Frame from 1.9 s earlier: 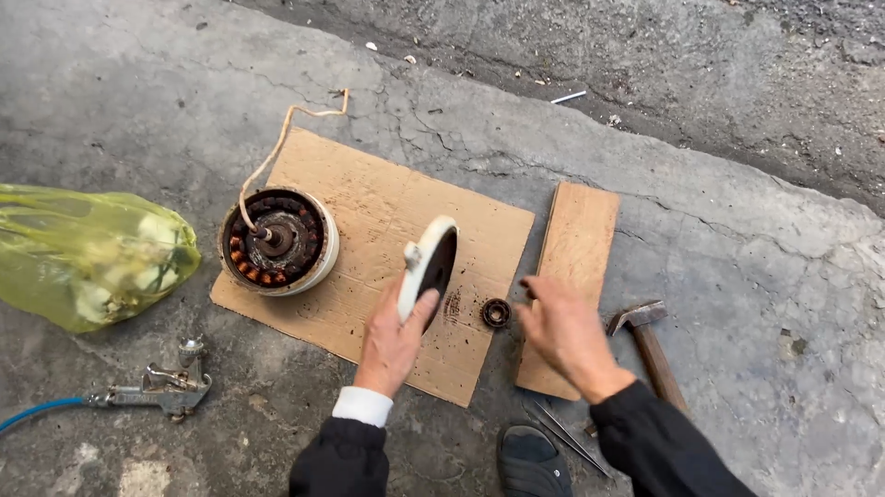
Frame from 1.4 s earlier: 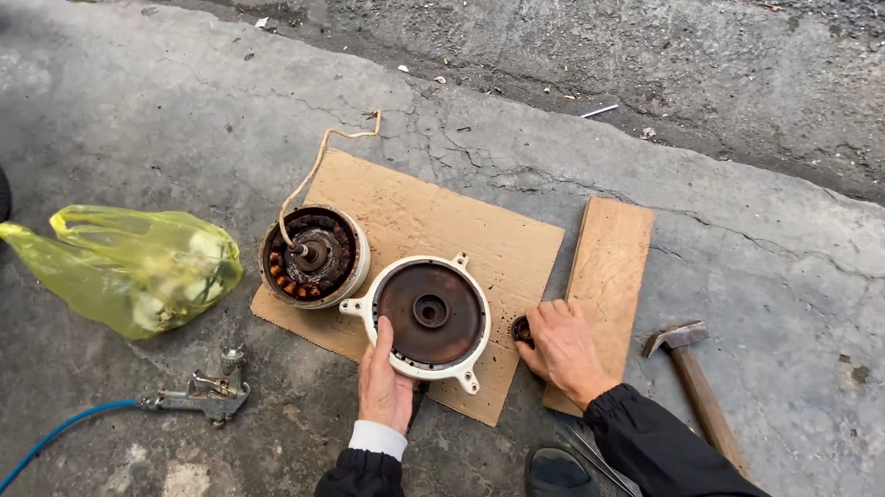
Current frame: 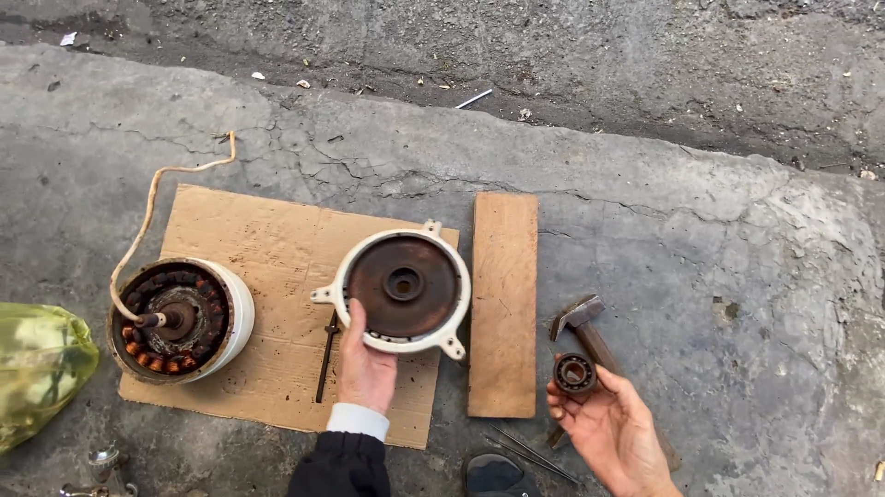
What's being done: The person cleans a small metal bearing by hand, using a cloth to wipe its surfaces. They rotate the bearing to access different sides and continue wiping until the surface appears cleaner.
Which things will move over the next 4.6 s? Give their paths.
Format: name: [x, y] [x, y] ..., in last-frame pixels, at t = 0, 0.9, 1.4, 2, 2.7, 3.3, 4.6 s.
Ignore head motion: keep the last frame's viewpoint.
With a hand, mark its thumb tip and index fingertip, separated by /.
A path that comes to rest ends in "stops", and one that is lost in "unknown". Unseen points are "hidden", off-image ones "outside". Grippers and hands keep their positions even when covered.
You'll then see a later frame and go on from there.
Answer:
round white motor cover with three lugs: [402, 289] [368, 266] [361, 266] stops
small metal ball bearing: [574, 373] [495, 398] [469, 396] [449, 396] [442, 410] [415, 390] [387, 371]
left hand: [354, 303]/[372, 288] [295, 281]/[318, 272] [434, 423]/[412, 363] [450, 413]/[438, 395] [446, 408]/[444, 391] [417, 386]/[410, 379] [391, 367]/[388, 361]
right hand: [603, 370]/[560, 364] [519, 390]/[486, 393] [494, 383]/[462, 384] [466, 394]/[462, 375] [440, 443]/[427, 373] [432, 415]/[435, 327] [441, 443]/[449, 356]

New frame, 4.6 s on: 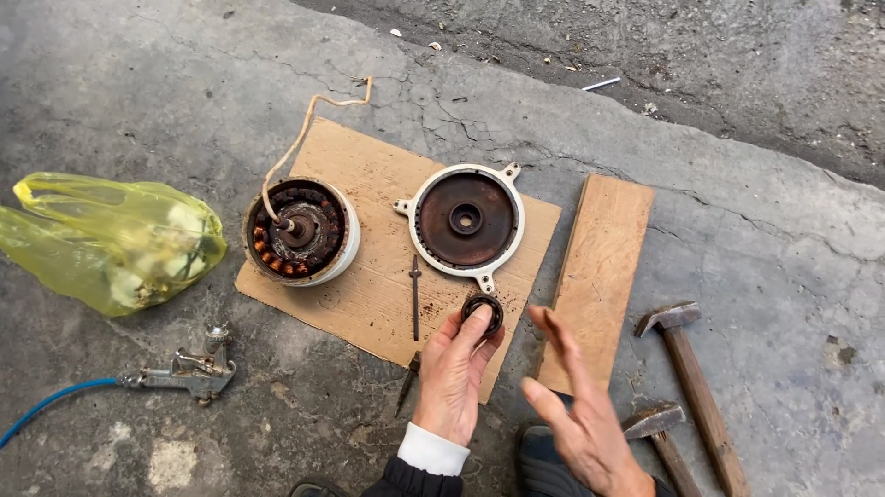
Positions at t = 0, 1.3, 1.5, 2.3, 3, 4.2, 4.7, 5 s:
small metal ball bearing: [481, 313] [482, 321] [478, 322] [414, 303] [455, 326] [450, 376] [450, 361] [464, 354]
left hand: [485, 311]/[479, 307] [487, 318]/[480, 310] [483, 320]/[475, 314] [412, 303]/[410, 292] [450, 339]/[451, 318] [447, 369]/[445, 371] [448, 360]/[446, 358] [455, 350]/[455, 351]
right hand: [526, 387]/[546, 312] [525, 322]/[502, 285] [525, 323]/[521, 274] [570, 333]/[563, 315] [475, 334]/[468, 305] [520, 370]/[513, 357] [538, 373]/[533, 362] [547, 379]/[539, 367]

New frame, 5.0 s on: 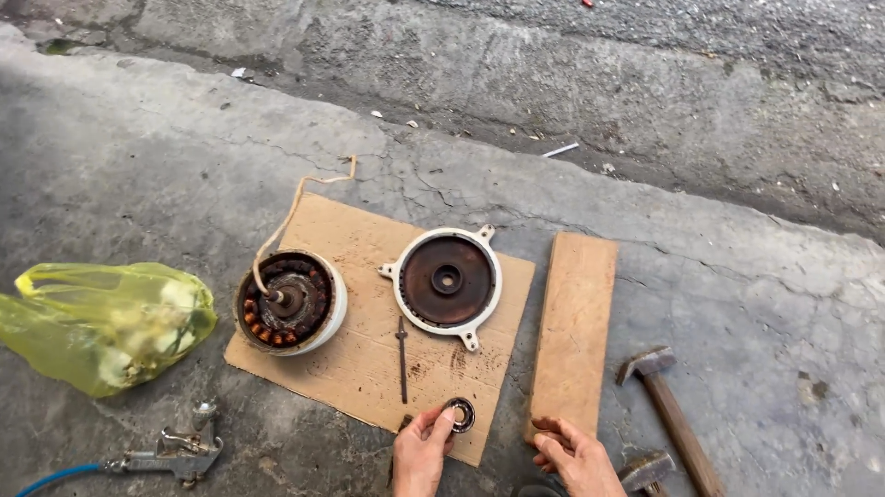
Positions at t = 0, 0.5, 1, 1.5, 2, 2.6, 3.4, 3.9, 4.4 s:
small metal ball bearing: [458, 414] [480, 403] [522, 412] [538, 420] [536, 421] [533, 433] [530, 428] [530, 441] [529, 427]
left hand: [449, 410]/[449, 411] [473, 405]/[466, 401] [507, 418]/[511, 407] [524, 428]/[523, 403] [522, 425]/[524, 406] [522, 430]/[527, 406] [532, 437]/[521, 411] [528, 448]/[533, 417] [525, 436]/[521, 410]
right hand: [542, 435]/[533, 422] [703, 496]/[695, 485] [585, 428]/[568, 426] [560, 424]/[552, 408] [556, 428]/[550, 405] [547, 424]/[539, 422] [549, 428]/[539, 417] [544, 432]/[542, 433] [547, 427]/[544, 417]

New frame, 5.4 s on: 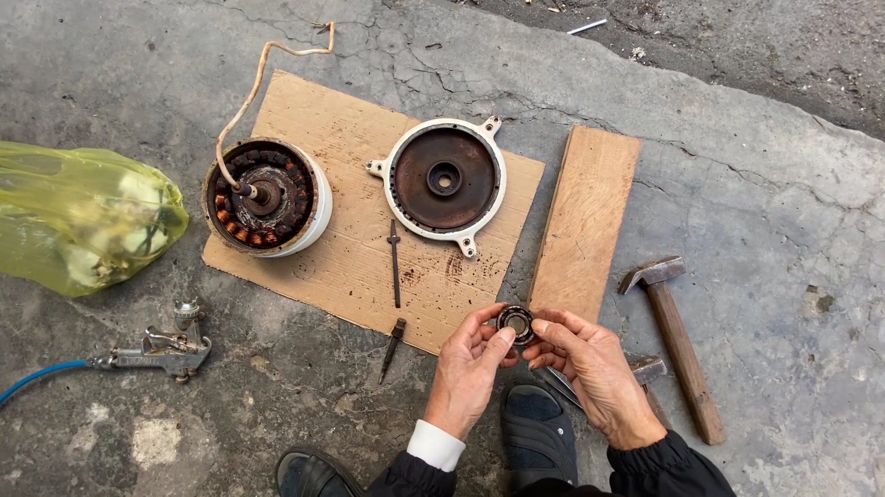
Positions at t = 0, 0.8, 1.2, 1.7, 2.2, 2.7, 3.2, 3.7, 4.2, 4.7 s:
small metal ball bearing: [516, 324] [518, 323] [517, 333] [519, 331] [515, 332] [517, 310] [504, 309] [503, 312] [508, 322] [514, 319]
left hand: [510, 333]/[508, 310] [512, 330]/[509, 309] [508, 332]/[513, 311] [513, 330]/[506, 298] [510, 331]/[513, 306] [521, 329]/[508, 293] [492, 318]/[493, 286] [499, 320]/[494, 291] [504, 329]/[504, 300] [507, 326]/[499, 296]
right hand: [536, 325]/[530, 319] [537, 321]/[529, 313] [534, 326]/[524, 322] [534, 321]/[531, 322] [527, 324]/[524, 326] [527, 333]/[532, 315] [540, 328]/[539, 301] [528, 318]/[518, 301] [529, 316]/[528, 310] [533, 316]/[529, 304]

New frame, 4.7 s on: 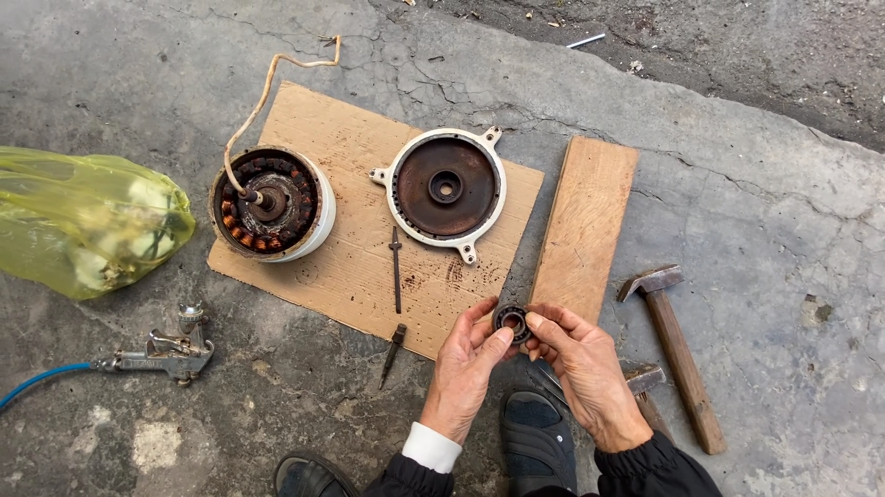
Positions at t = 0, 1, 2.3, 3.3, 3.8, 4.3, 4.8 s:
small metal ball bearing: [513, 324] [510, 333] [505, 334] [354, 329] [336, 337] [476, 313] [451, 308]
thin dark metal rod with a collar: [397, 271] [397, 271] [397, 271] [397, 271] [387, 287] [553, 332] [516, 328]
left hand: [506, 331]/[498, 301] [505, 341]/[509, 308] [502, 333]/[508, 311] [347, 327]/[341, 322] [331, 345]/[320, 327] [474, 317]/[465, 305] [450, 317]/[438, 310]
right hand: [532, 321]/[528, 309] [525, 327]/[524, 324] [522, 326]/[522, 326] [428, 314]/[424, 301] [384, 282]/[392, 281] [552, 346]/[555, 336] [518, 339]/[506, 314]

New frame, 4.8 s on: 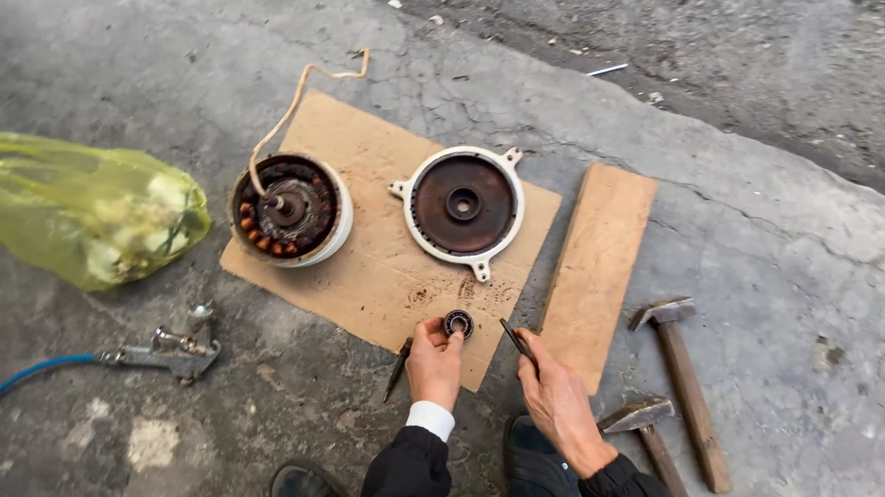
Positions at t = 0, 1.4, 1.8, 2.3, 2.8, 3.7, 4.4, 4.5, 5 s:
thin dark metal rod with a collar: [524, 349] [484, 344] [490, 344] [485, 347] [475, 351] [473, 344] stops
right hand: [525, 361]/[514, 334] [485, 355]/[478, 325] [491, 353]/[494, 346] [485, 351]/[485, 347] [475, 358]/[469, 333] [471, 350]/[460, 319] stops

